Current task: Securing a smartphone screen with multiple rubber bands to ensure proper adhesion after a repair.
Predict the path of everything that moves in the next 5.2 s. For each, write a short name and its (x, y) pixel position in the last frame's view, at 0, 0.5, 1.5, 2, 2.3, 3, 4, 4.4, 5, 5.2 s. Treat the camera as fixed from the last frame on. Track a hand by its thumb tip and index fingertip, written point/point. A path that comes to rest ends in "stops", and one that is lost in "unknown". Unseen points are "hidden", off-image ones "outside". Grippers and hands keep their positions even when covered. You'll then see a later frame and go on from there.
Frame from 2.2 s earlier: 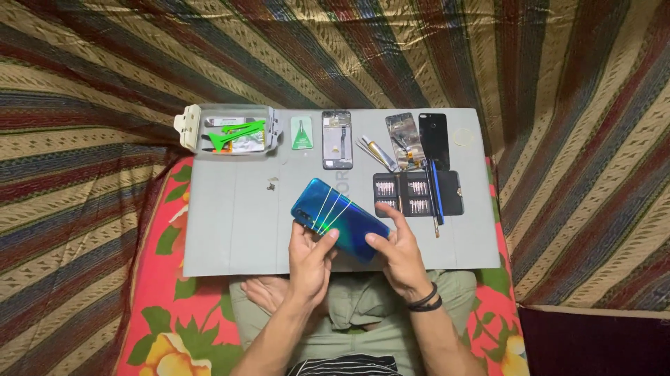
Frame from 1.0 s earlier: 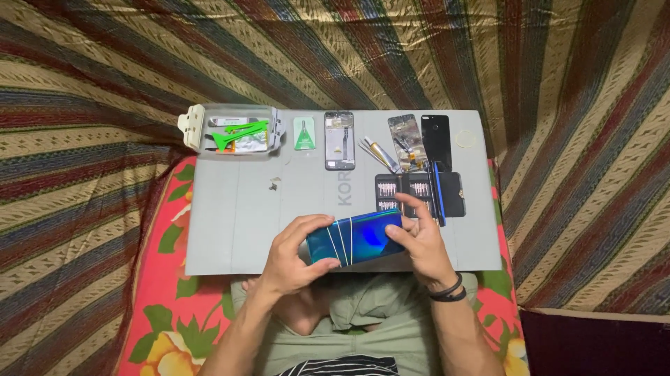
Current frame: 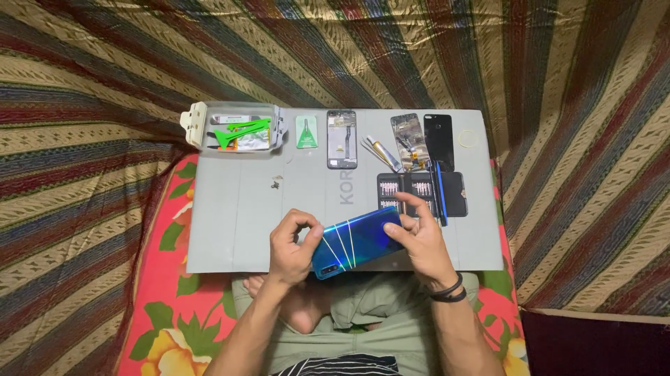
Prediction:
blue-green smartphone: (356, 242) (357, 235) (356, 252) (360, 261) (360, 257) (358, 264) (362, 269) (370, 272) (364, 273) (362, 271)
yellow rubber band: (341, 247) (342, 242) (341, 271) (350, 279) (352, 278) (353, 282) (364, 290) (368, 296) (363, 294) (361, 292)
left hand: (320, 225)/(317, 229) (364, 257)/(347, 208) (354, 249)/(354, 235) (355, 244)/(359, 235) (349, 238)/(355, 233) (344, 238)/(358, 231) (363, 256)/(364, 244) (373, 260)/(369, 256) (366, 256)/(369, 245) (362, 253)/(364, 247)
right hand: (388, 227)/(397, 195) (387, 226)/(398, 193) (373, 241)/(377, 207) (378, 236)/(386, 207) (384, 238)/(388, 222) (395, 252)/(385, 228) (386, 252)/(383, 239) (396, 251)/(390, 240) (388, 254)/(384, 240) (383, 256)/(381, 238)

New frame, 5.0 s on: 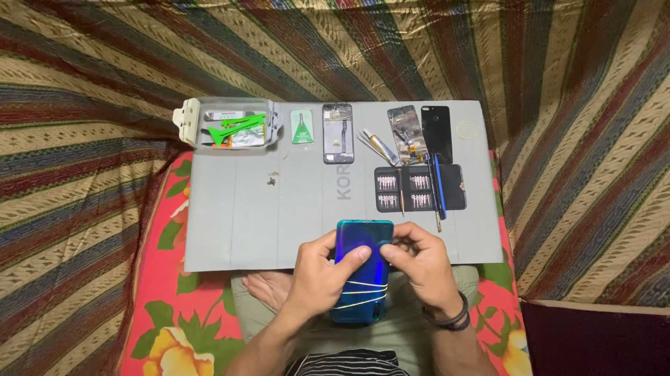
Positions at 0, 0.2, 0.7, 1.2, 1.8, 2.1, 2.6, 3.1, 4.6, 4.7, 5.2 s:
blue-green smartphone: (362, 272) (360, 270) (357, 265) (351, 269) (350, 266) (349, 265) (347, 262) (345, 256) (344, 260) (346, 260) (339, 248)
yellow rubber band: (361, 292) (360, 290) (358, 285) (352, 289) (352, 286) (352, 285) (350, 282) (348, 276) (345, 279) (347, 279) (342, 267)
left hand: (364, 254)/(366, 243) (360, 251)/(362, 246) (360, 256)/(362, 241) (353, 253)/(356, 242) (352, 251)/(355, 241) (352, 249)/(354, 241) (348, 246)/(351, 238) (345, 240)/(346, 234) (343, 242)/(345, 238) (344, 242)/(347, 236) (341, 232)/(336, 229)
right hand: (386, 252)/(383, 238) (381, 254)/(379, 236) (379, 248)/(376, 233) (385, 244)/(376, 216) (393, 245)/(377, 228) (393, 247)/(378, 233) (393, 256)/(376, 248) (401, 249)/(383, 232) (413, 213)/(416, 214) (405, 218)/(401, 219) (446, 156)/(447, 150)

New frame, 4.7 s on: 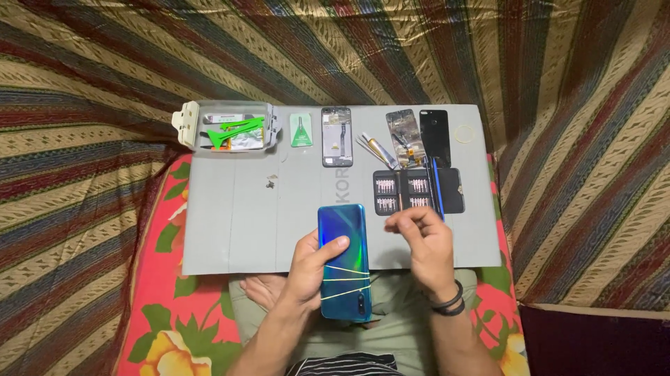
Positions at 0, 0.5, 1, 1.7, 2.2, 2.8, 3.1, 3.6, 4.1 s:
blue-green smartphone: (344, 262) (338, 250) (339, 247) (342, 253) (342, 246) (320, 245) (321, 241) (332, 243) (344, 249)
yellow rubber band: (464, 134) (464, 134) (450, 144) (432, 158) (338, 241) (341, 233) (366, 227) (367, 227) (339, 236)
yellow rubber band: (345, 281) (341, 269) (342, 265) (339, 272) (331, 268) (321, 264) (324, 260) (334, 260) (346, 270)
left hand: (343, 244)/(345, 239) (340, 234)/(335, 232) (345, 231)/(337, 224) (354, 245)/(346, 240) (347, 243)/(341, 256) (316, 230)/(318, 229) (316, 229)/(320, 223) (337, 236)/(335, 240) (355, 244)/(353, 244)
right hand: (403, 220)/(399, 221) (444, 158)/(445, 152) (453, 141)/(457, 142) (436, 144)/(434, 136) (339, 252)/(347, 213) (392, 238)/(392, 234) (423, 237)/(437, 209) (410, 216)/(403, 192) (355, 243)/(340, 223)

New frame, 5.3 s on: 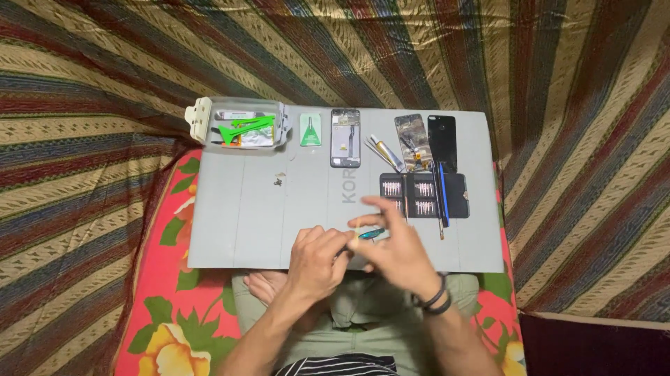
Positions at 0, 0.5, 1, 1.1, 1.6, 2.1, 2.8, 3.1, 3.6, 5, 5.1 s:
blue-green smartphone: (354, 242) (343, 242) (343, 256) (336, 252) (340, 249) (333, 241) (335, 238) (346, 239) (354, 239) (347, 246) (347, 245)
yellow rubber band: (357, 233) (347, 226) (352, 229) (346, 223) (350, 221) (355, 220) (361, 223) (378, 233) (350, 232) (348, 218) (349, 217)
yellow rubber band: hidden (341, 262) (337, 277) (331, 273) (337, 270) (332, 262) (337, 256) (333, 244) hidden (348, 265) (348, 264)
left hand: (353, 249)/(353, 246) (345, 236)/(345, 234) (337, 242)/(342, 237) (333, 234)/(334, 236) (339, 233)/(339, 234) (335, 227)/(335, 226) (330, 236)/(332, 227) (353, 240)/(351, 236) (350, 240)/(353, 237) (353, 232)/(344, 218) (352, 233)/(341, 215)
right hand: (351, 244)/(367, 201) (349, 241)/(358, 236) (388, 282)/(379, 265) (385, 254)/(375, 237) (382, 230)/(388, 228) (399, 227)/(410, 238) (402, 231)/(412, 199) (379, 229)/(399, 185) (349, 243)/(368, 189) (374, 224)/(372, 217) (373, 226)/(372, 218)

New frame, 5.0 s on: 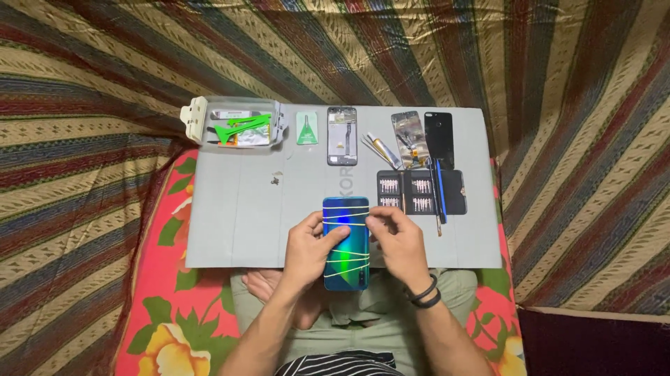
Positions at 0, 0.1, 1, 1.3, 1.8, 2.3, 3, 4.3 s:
blue-green smartphone: (345, 243) (346, 242) (359, 235) (357, 235) (358, 229) (361, 230) (360, 232) (357, 234)
yellow rubber band: (347, 215) (347, 214) (363, 206) (360, 206) (360, 202) (363, 204) (362, 207) (357, 209)
yellow rubber band: (347, 262) (347, 261) (357, 253) stops
left hand: (352, 229)/(342, 215) (350, 230)/(339, 212) (344, 231)/(339, 205) (327, 230)/(333, 213) (336, 231)/(336, 207) (337, 227)/(335, 217) (345, 223)/(337, 207) (342, 225)/(330, 201)
right hand: (372, 221)/(371, 214) (371, 223)/(370, 215) (379, 226)/(373, 230) (377, 222)/(370, 226) (382, 220)/(387, 204) (382, 222)/(384, 225) (379, 227)/(382, 231) (376, 226)/(383, 213)

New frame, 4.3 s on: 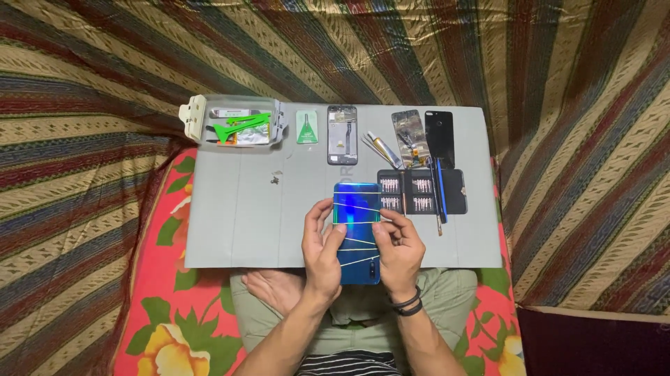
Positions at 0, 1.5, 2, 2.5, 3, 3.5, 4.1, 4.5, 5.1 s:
blue-green smartphone: (356, 233) (351, 230) (351, 232) (353, 239) (357, 244) (357, 245) (363, 252) (363, 252) (360, 246)
yellow rubber band: (356, 208) (349, 205) (350, 207) (354, 211) (358, 215) (359, 216) (367, 221) (367, 221) (361, 215)
yellow rubber band: (357, 251) (352, 246) (351, 249) (354, 255) (357, 261) (356, 262) (361, 267) (362, 267) (360, 261)
left hand: (341, 224)/(329, 200) (334, 222)/(339, 213) (333, 219)/(345, 211) (338, 221)/(348, 216) (341, 224)/(353, 217) (341, 231)/(358, 216) (349, 236)/(368, 219) (349, 237)/(368, 221) (346, 233)/(362, 215)
right hand: (375, 225)/(382, 212) (373, 225)/(375, 219) (372, 242)/(374, 221) (379, 247)/(378, 235) (382, 249)/(380, 245) (383, 244)/(382, 242) (386, 264)/(384, 231) (387, 260)/(383, 236) (397, 239)/(388, 217)

